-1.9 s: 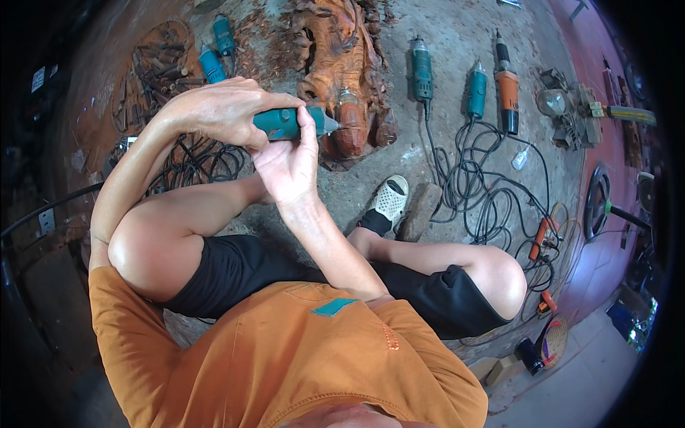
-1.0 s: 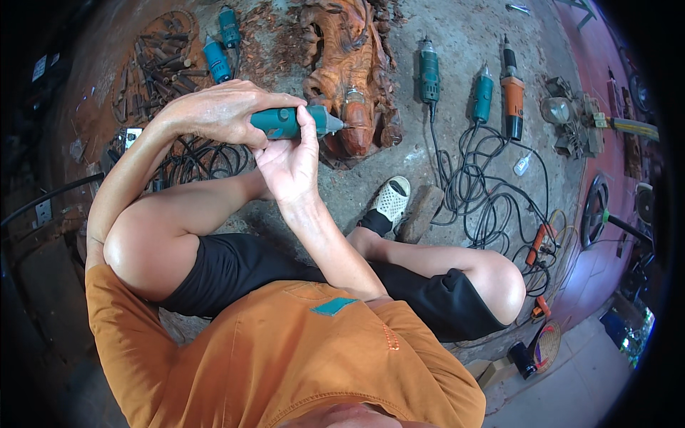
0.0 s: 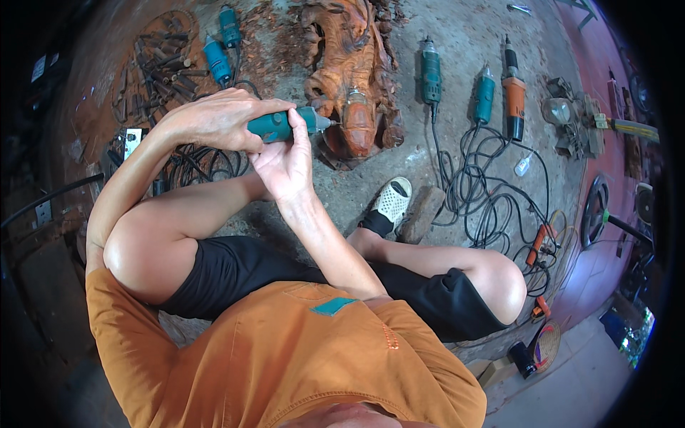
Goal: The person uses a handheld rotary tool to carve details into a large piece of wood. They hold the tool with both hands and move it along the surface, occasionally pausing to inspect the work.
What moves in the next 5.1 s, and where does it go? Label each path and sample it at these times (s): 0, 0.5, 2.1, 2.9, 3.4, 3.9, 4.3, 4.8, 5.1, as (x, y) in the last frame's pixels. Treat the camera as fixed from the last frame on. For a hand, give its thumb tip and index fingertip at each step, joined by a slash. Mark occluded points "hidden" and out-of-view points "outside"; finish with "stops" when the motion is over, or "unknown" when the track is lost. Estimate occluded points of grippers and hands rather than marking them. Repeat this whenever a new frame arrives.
teal rotary carving tool: (287, 124) (284, 121) (353, 97) stops
left hand: (253, 148)/(289, 105) (247, 145)/(287, 99) (324, 108)/(362, 75) stops
right hand: (296, 112)/(276, 107) (295, 107)/(271, 102) (375, 89)/(343, 70) (369, 92)/(342, 75) (371, 91)/(344, 75) (373, 94)/(346, 77) (375, 97)/(347, 77) (375, 91)/(344, 72) (372, 89)/(343, 72)

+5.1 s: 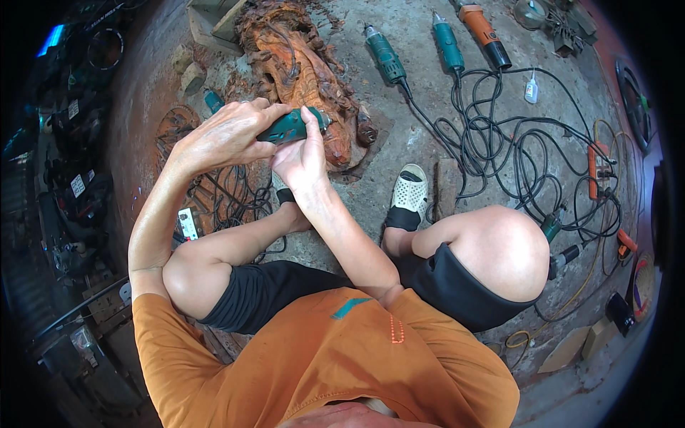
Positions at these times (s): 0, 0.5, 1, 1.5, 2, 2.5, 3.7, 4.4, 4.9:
teal rotary carving tool: (292, 126) (294, 127) (280, 133) (264, 151) (271, 145) (232, 153) (242, 170) stops
left hand: (264, 147)/(285, 106) (265, 149)/(286, 107) (254, 165)/(270, 115) (249, 192)/(260, 132) (262, 186)/(262, 133) (232, 190)/(225, 144) (241, 205)/(235, 166) stops
right hand: (307, 108)/(281, 108) (309, 111)/(285, 109) (294, 116)/(272, 119) (257, 147)/(254, 144) (258, 148)/(263, 139) (241, 161)/(246, 153) (347, 55)/(342, 63) (342, 60)/(340, 62) (334, 61)/(334, 61)

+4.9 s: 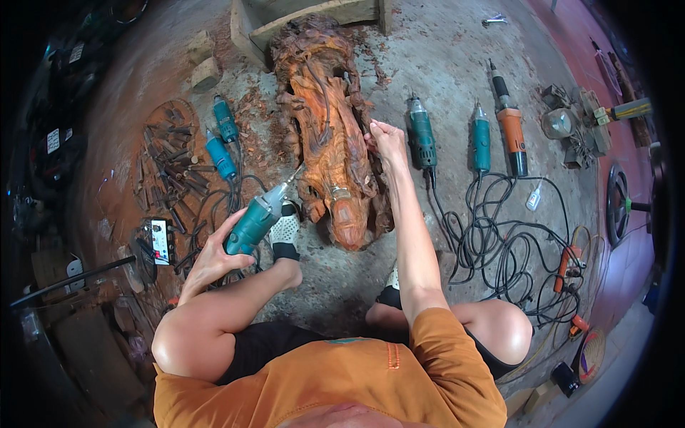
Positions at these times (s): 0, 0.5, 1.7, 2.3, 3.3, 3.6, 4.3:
teal rotary carving tool: (255, 221) (254, 221) (242, 210) (247, 215) (244, 221) (242, 228) (235, 235)
left hand: (252, 262)/(246, 210) (251, 262)/(245, 209) (244, 252)/(226, 202) (225, 257)/(222, 229) (238, 263)/(222, 226) (247, 260)/(228, 230) (245, 254)/(229, 242)
right hand: (371, 123)/(368, 121) (376, 123)/(372, 122) (237, 218)/(239, 207) (253, 193)/(252, 192) (238, 219)/(242, 212) (225, 250)/(236, 229) (251, 265)/(252, 258)

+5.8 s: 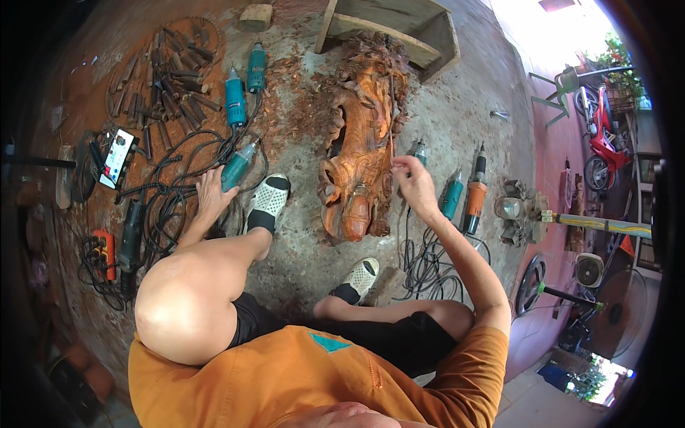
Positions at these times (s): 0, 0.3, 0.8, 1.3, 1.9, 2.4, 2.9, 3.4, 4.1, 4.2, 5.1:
large orange-brown wood carving: (365, 134) (365, 134) (365, 134) (364, 139) (369, 134) (369, 136) (369, 135) (370, 138) (371, 133) (372, 134) (381, 137)
left hand: (235, 189)/(221, 166) (246, 177)/(240, 156) (313, 166)/(310, 166) (324, 170)/(311, 162) (332, 175)/(324, 166) (335, 175)/(324, 163) (330, 158)/(332, 168) (330, 152)/(334, 164) (333, 144)/(335, 154) (336, 144)/(336, 156) (352, 149)/(342, 159)
right hand: (394, 171)/(395, 163) (403, 167)/(406, 163) (380, 174)/(390, 165) (367, 181)/(387, 167) (377, 185)/(389, 169) (380, 187)/(384, 167) (380, 187)/(387, 167) (379, 186)/(385, 169) (377, 189)/(376, 178) (379, 189)/(377, 180) (388, 192)/(385, 179)

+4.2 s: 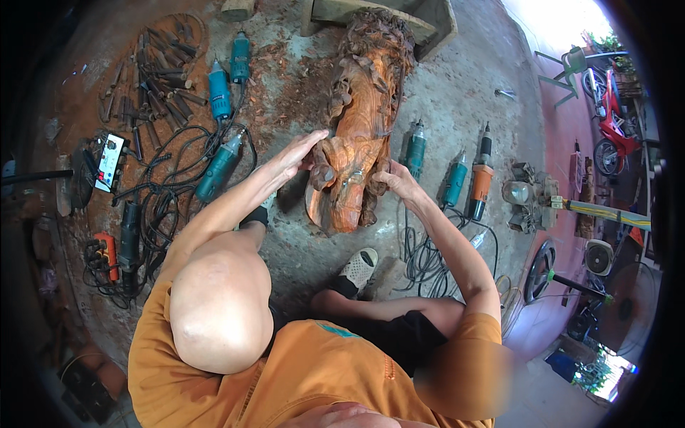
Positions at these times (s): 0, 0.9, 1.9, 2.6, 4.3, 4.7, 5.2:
large orange-brown wood carving: (363, 118) (373, 120) (374, 119) (382, 121) stops
left hand: (325, 130)/(327, 142) (341, 135)/(334, 146) (346, 145)/(338, 152) (351, 159)/(337, 148) (340, 155)/(344, 150) (342, 153)/(342, 150) (300, 178)/(303, 171)
right hand: (374, 176)/(373, 166) (384, 179)/(382, 165) (389, 179)/(388, 162) (396, 181)/(393, 162) (398, 185)/(394, 166) (398, 181)/(393, 162) (395, 180)/(392, 162)

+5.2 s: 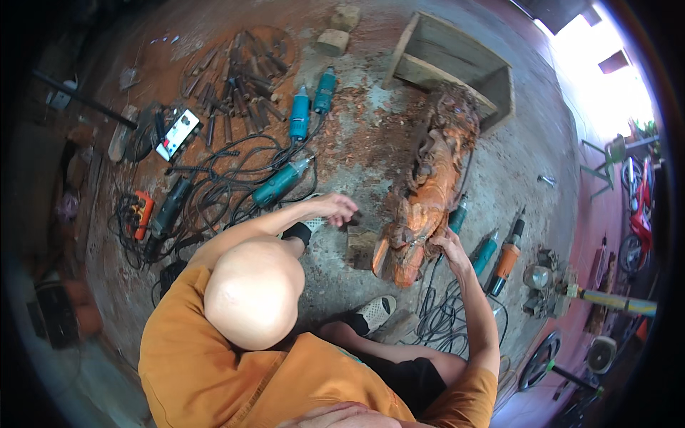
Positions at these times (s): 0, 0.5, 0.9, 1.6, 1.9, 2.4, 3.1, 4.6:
pale rough wooden block: (333, 42) (333, 42) (333, 42) (333, 42) (339, 41) (343, 44) (344, 65) (400, 151)
left hand: (351, 215)/(355, 210) (313, 269)/(319, 268) (292, 184)/(301, 181) (327, 57)/(316, 40) (346, 53)/(334, 35) (349, 52)/(335, 34) (317, 54)/(320, 64) (389, 189)/(386, 162)
right hand: (433, 239)/(434, 223) (430, 233)/(432, 220) (434, 241)/(435, 221) (433, 249)/(433, 238) (431, 262)/(433, 250) (430, 261)/(432, 252) (432, 245)/(433, 230) (434, 240)/(435, 227)

